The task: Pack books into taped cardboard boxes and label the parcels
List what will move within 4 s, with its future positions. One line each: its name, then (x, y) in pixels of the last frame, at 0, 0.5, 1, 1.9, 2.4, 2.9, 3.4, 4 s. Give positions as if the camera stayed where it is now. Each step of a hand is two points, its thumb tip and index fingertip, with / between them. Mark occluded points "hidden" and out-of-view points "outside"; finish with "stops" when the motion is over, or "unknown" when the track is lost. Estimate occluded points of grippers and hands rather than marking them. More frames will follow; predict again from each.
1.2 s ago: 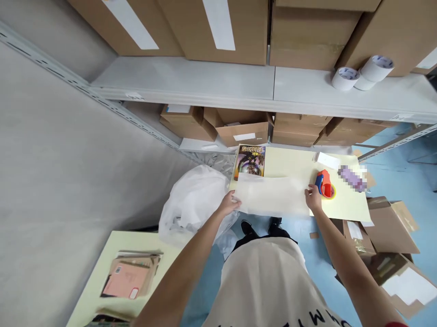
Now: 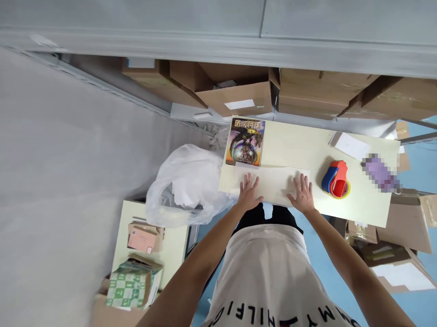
white foam wrapping sheet: (272, 183) (272, 183) (272, 183) (272, 183) (267, 183) (269, 183) (262, 178) (263, 178)
book with dragon cover: (246, 142) (247, 143) (245, 125) (289, 185) (289, 185) (301, 183) (272, 179) (273, 179)
left hand: (262, 196)/(257, 177) (233, 155)/(232, 150) (225, 140)/(226, 132) (273, 195)/(273, 187) (274, 196)/(278, 184) (302, 198)/(299, 186) (258, 183)/(259, 178) (256, 184)/(261, 178)
right hand: (287, 192)/(292, 177) (256, 155)/(260, 150) (253, 143)/(260, 135) (299, 196)/(302, 191) (300, 196)/(303, 191) (295, 206)/(300, 195) (268, 196)/(269, 184) (280, 192)/(286, 185)

